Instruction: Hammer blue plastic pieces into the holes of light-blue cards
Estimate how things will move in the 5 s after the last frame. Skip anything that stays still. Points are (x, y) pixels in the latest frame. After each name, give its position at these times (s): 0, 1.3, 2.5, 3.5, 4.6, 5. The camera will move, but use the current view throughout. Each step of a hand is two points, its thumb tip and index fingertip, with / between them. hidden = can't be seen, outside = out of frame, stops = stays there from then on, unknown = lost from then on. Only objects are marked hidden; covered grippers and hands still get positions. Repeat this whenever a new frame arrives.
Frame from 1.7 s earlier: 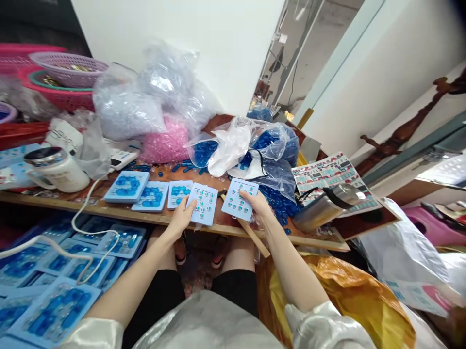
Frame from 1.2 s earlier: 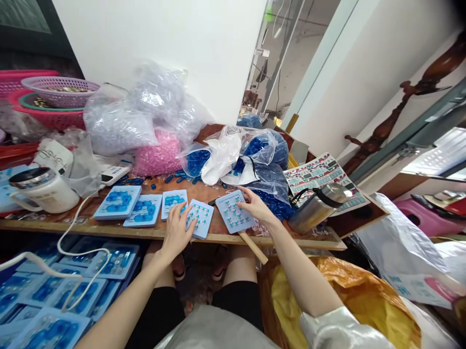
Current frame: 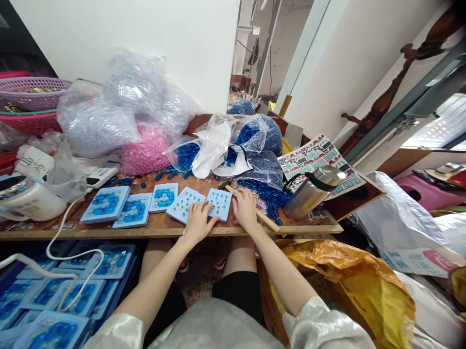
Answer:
small wooden-handled hammer: (256, 211) (256, 211) (240, 201) (202, 204) (209, 199) (214, 199)
light-blue card with holes: (186, 206) (199, 212) stops
light-blue card with holes: (218, 205) (225, 211) stops
left hand: (217, 218)/(213, 207) (207, 182)/(212, 183) (193, 198)/(194, 198) (194, 202)/(194, 200) (195, 201)/(199, 195) (192, 185)/(198, 182)
right hand: (234, 202)/(232, 194) (245, 210)/(241, 205) (243, 208)/(241, 203) (209, 212)/(209, 212) (214, 212)/(214, 210) (219, 211)/(218, 209)

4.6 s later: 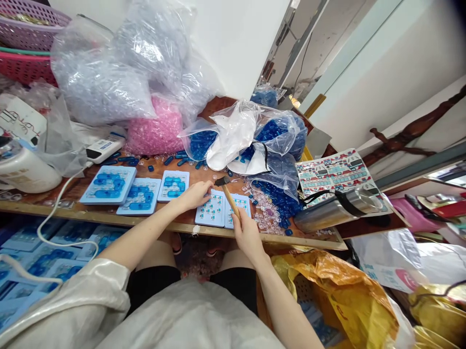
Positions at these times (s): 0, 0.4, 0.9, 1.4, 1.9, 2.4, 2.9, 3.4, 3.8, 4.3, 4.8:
small wooden-handled hammer: (233, 204) (238, 204) (243, 208) (238, 208) (246, 211) (245, 212) (243, 207) (267, 213) (266, 215) (248, 216) (241, 215)
left hand: (209, 197)/(213, 190) (206, 177)/(212, 175) (217, 192)/(219, 192) (216, 199)/(216, 196) (217, 179)/(220, 179) (222, 199)/(222, 195) (222, 200)/(223, 197) (243, 189)/(247, 191) (228, 186)/(230, 184) (221, 205)/(222, 201) (222, 206)/(218, 203)
right hand: (233, 216)/(230, 212) (239, 216)/(235, 212) (244, 219)/(240, 215) (239, 218)/(236, 212) (247, 221)/(243, 216) (247, 223)/(243, 217) (243, 219)/(239, 215) (267, 223)/(262, 222) (266, 226)/(261, 222) (250, 228)/(246, 221) (243, 228)/(240, 221)

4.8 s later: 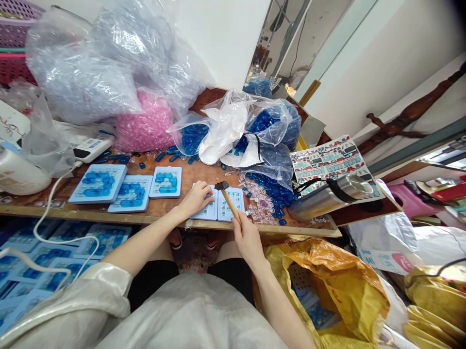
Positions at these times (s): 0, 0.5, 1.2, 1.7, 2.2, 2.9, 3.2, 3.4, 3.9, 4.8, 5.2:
small wooden-handled hammer: (232, 207) (274, 212) (259, 212) (223, 214) (268, 219) (257, 218) (255, 219) (252, 219) (239, 219) (219, 216) (220, 216)
left hand: (214, 199)/(211, 196) (243, 205)/(245, 203) (204, 200)/(205, 198) (202, 201)/(205, 194) (230, 173)/(234, 174) (229, 170)/(230, 172) (220, 174)/(223, 174) (216, 177)/(217, 175) (197, 205)/(196, 203) stops
right hand: (234, 220)/(232, 213) (270, 224)/(265, 224) (259, 225)/(254, 226) (227, 224)/(224, 219) (267, 232)/(262, 230) (258, 230)/(256, 223) (257, 232)/(253, 226) (253, 232)/(250, 225) (240, 231)/(238, 224) (225, 229)/(221, 221) (225, 228)/(221, 222)

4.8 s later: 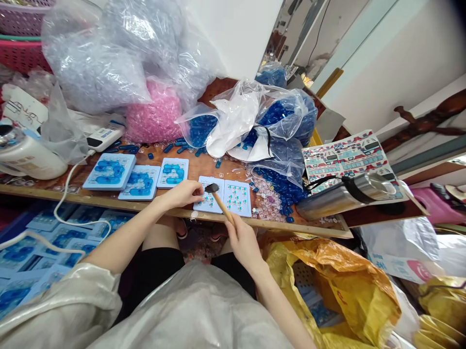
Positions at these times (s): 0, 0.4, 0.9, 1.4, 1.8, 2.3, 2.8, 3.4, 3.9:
small wooden-handled hammer: (224, 209) (225, 209) (223, 208) (230, 206) (224, 207) (253, 208) (243, 208) (238, 211) (230, 210)
left hand: (204, 199)/(201, 197) (204, 199)/(200, 197) (206, 200)/(202, 197) (204, 199)/(199, 196) (202, 199)/(198, 196) (221, 175)/(224, 176) (206, 178)/(209, 178) (206, 202)/(205, 199) (206, 201)/(204, 195)
right hand: (230, 222)/(226, 215) (230, 221)/(226, 215) (228, 222)/(224, 214) (233, 219)/(229, 212) (229, 220)/(224, 212) (253, 222)/(248, 218) (244, 222)/(240, 216) (239, 225)/(236, 217) (232, 224)/(228, 215)

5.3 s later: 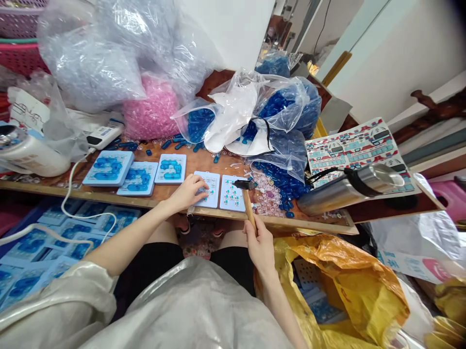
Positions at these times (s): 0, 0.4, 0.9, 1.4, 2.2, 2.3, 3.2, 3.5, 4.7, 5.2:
small wooden-handled hammer: (248, 207) (232, 207) (222, 208) (285, 212) (251, 205) (237, 205) (222, 208) (222, 207) (235, 207) (228, 194)
left hand: (208, 195)/(207, 191) (206, 194)/(206, 191) (205, 195)/(205, 192) (252, 198)/(256, 199) (192, 198)/(194, 195) (193, 198)/(194, 196) (194, 199)/(195, 198) (194, 196)/(194, 193) (202, 180)/(205, 180) (201, 181)/(204, 180)
right hand: (247, 222)/(245, 215) (233, 222)/(231, 213) (227, 220)/(224, 212) (278, 226)/(272, 229) (248, 221)/(244, 218) (236, 220)/(234, 214) (223, 223)/(221, 213) (225, 221)/(222, 212) (237, 220)/(235, 212) (229, 204)/(227, 199)

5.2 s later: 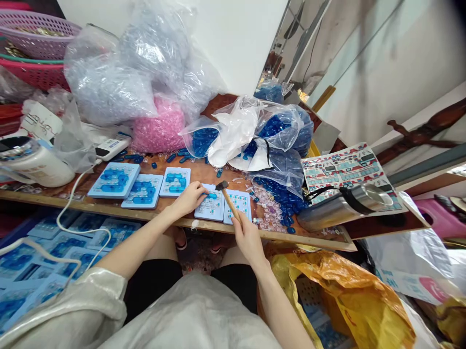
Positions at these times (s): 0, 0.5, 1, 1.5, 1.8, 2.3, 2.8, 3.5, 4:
small wooden-handled hammer: (233, 208) (250, 217) (240, 218) (239, 213) (242, 220) (242, 223) (241, 224) (239, 225) (266, 231)
left hand: (205, 195)/(208, 194) (218, 174)/(219, 172) (204, 192)/(203, 192) (203, 202)/(204, 201) (208, 213)/(210, 211) (209, 208)/(212, 207) (211, 216)/(211, 211) (211, 211)/(212, 210) (236, 202)/(236, 199)
right hand: (235, 218)/(231, 213) (251, 229)/(248, 224) (241, 231)/(238, 225) (240, 228)/(238, 219) (243, 234)/(241, 226) (244, 237)/(241, 228) (242, 236)/(240, 228) (240, 238)/(237, 228) (266, 243)/(262, 234)

